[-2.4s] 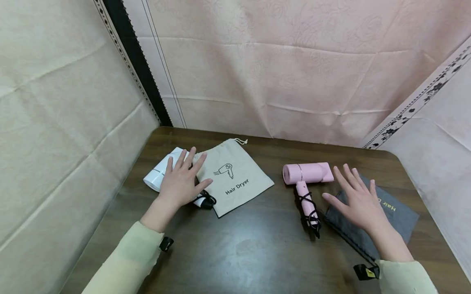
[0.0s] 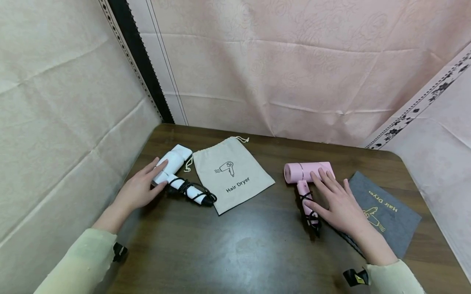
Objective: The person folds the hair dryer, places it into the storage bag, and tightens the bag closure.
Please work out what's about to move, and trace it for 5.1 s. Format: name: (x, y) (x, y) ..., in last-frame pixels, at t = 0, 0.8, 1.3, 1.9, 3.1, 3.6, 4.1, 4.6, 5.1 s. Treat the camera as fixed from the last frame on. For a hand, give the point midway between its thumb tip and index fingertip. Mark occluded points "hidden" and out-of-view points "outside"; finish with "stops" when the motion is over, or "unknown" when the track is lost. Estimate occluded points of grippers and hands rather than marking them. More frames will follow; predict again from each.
white hair dryer with black cord: (171, 170) (171, 173) (178, 177) (178, 180) (176, 180) (175, 180) (178, 190) (178, 196) (177, 197)
left hand: (165, 172) (165, 175) (175, 181) (177, 181) (169, 193) (170, 192) (176, 201) (181, 206) (180, 206)
right hand: (307, 189) (305, 188) (303, 189) (302, 189) (296, 189) (289, 188) (267, 189) (255, 189) (254, 189)

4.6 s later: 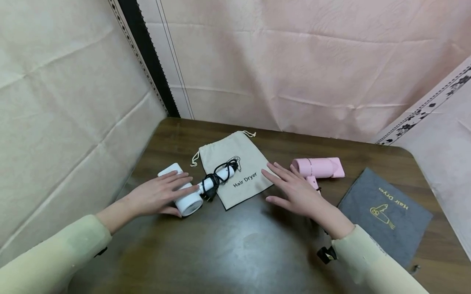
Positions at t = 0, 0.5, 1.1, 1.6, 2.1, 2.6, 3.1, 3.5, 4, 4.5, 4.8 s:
white hair dryer with black cord: (186, 192) (186, 193) (187, 193) (193, 189) (215, 181) (230, 181) (237, 183) (238, 184) (239, 184) (242, 187) (243, 188)
left hand: (188, 202) (188, 201) (189, 202) (196, 197) (218, 192) (233, 193) (241, 196) (244, 197) (247, 196) (252, 199) (253, 200)
right hand: (263, 185) (262, 185) (258, 186) (254, 176) (257, 153) (258, 146) (257, 142) (256, 142) (254, 140) (251, 141) (248, 143)

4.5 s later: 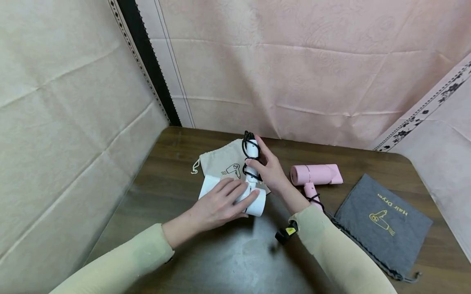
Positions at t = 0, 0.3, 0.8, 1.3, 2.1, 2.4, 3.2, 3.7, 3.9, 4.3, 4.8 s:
white hair dryer with black cord: (241, 191) (242, 192) (244, 194) (247, 194) (249, 198) (250, 199) (263, 202) (275, 209) (278, 213) (279, 217) (281, 216)
left hand: (251, 203) (252, 204) (253, 208) (256, 212) (259, 218) (260, 222) (272, 223) (283, 231) (284, 235) stops
right hand: (250, 147) (247, 149) (245, 152) (248, 159) (245, 166) (241, 170) (271, 168) (302, 176) (305, 180) (308, 188) (307, 193)

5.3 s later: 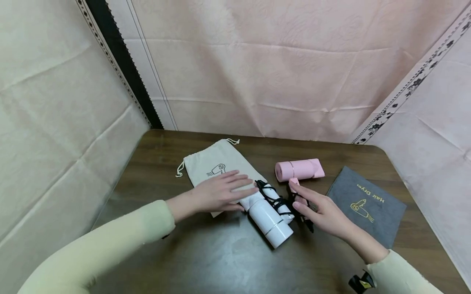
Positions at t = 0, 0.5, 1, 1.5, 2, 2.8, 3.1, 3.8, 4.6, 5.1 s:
beige drawstring bag: (222, 175) (222, 175) (222, 175) (222, 175) (222, 175) (225, 175) (224, 176) (203, 168) (204, 173) (203, 174)
left hand: (248, 200) (223, 169) (199, 154) (198, 154) (205, 150) (204, 151) (199, 150) (170, 147) (165, 165) (165, 167)
right hand: (292, 194) (277, 208) (271, 226) (270, 231) (269, 232) (263, 230) stops

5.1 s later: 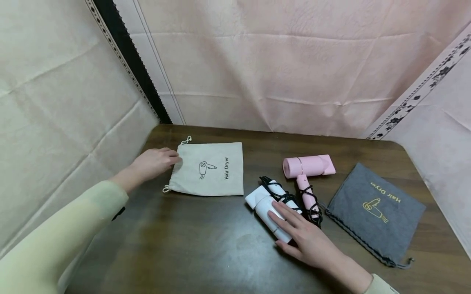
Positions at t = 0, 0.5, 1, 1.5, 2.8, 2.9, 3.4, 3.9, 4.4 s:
white hair dryer with black cord: (272, 209) (272, 209) (272, 209) (271, 210) (261, 200) (259, 201) (250, 202) (249, 193) (248, 188)
beige drawstring bag: (209, 169) (209, 169) (210, 171) (207, 168) (210, 164) (212, 164) (220, 165) (219, 166) (218, 168)
left hand: (172, 162) (174, 168) (176, 171) (179, 154) (209, 154) (213, 155) (227, 159) (228, 167) (233, 168)
right hand: (270, 227) (272, 227) (271, 227) (269, 226) (263, 213) (262, 215) (251, 218) (251, 209) (248, 205)

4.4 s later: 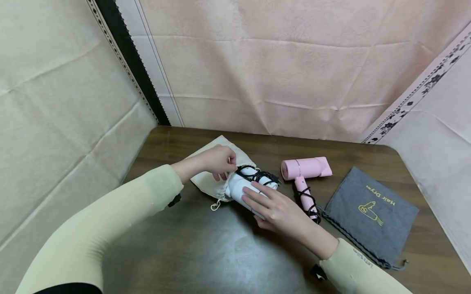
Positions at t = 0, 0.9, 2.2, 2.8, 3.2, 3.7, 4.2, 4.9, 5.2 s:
left hand: (232, 169) (238, 170) (244, 171) (243, 169) (245, 168) (245, 167) (245, 167) (244, 169) (243, 172)
right hand: (247, 207) (241, 203) (247, 212) (242, 208) (239, 207) (236, 209) (238, 209) (235, 203) (238, 205)

